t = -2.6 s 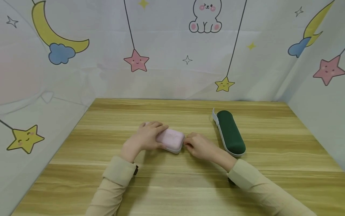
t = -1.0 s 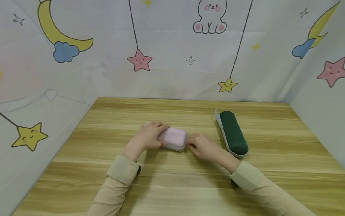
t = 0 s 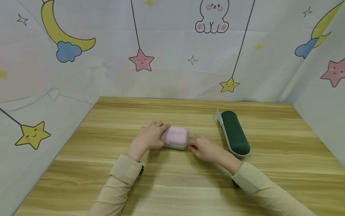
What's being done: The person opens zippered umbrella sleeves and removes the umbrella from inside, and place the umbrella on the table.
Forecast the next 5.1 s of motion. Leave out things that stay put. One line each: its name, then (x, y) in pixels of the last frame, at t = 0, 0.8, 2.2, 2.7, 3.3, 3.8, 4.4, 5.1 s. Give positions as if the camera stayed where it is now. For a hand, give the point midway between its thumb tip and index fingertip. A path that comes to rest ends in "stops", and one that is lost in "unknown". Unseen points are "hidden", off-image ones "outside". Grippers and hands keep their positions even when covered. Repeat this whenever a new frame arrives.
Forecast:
right hand: (186, 148) (185, 149) (181, 152) (180, 152) (178, 152) (178, 152) (177, 151) (174, 152)

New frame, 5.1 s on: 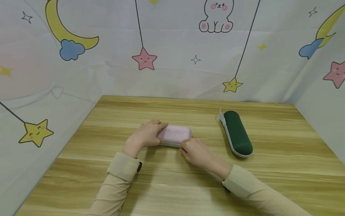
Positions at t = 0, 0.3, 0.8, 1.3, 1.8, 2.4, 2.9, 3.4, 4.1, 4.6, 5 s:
left hand: (164, 132) (163, 132) (163, 132) (163, 132) (163, 132) (163, 132) (163, 132) (164, 132) (165, 131) (166, 129) (170, 126)
right hand: (178, 150) (176, 151) (175, 150) (173, 150) (171, 150) (171, 150) (177, 146) (182, 135) (182, 128) stops

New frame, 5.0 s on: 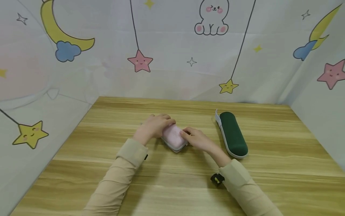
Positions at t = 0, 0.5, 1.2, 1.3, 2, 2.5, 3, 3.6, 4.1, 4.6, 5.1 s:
pink zippered umbrella case: (170, 134) (172, 133) (173, 132) (173, 133) (172, 132) (170, 132) (168, 132) (166, 132) (165, 132) (163, 133) (161, 133)
left hand: (166, 127) (167, 126) (172, 127) (172, 128) (167, 127) (161, 126) (156, 123) (153, 120) (154, 123) (149, 119) (144, 123)
right hand: (177, 131) (177, 133) (179, 138) (179, 138) (180, 138) (179, 138) (178, 138) (177, 137) (174, 130) (171, 131) (168, 132)

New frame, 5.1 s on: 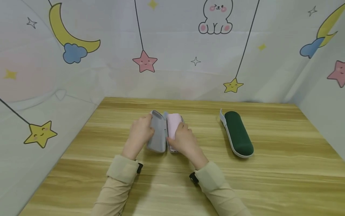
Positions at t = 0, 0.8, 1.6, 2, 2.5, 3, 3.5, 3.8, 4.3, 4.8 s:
folded pink umbrella: (175, 133) (175, 133) (174, 130) (177, 127) (184, 125) (187, 126) (189, 129) (188, 131) stops
right hand: (172, 131) (172, 130) (172, 126) (175, 123) (181, 121) (184, 121) (186, 123) (187, 125) (186, 127) (186, 128)

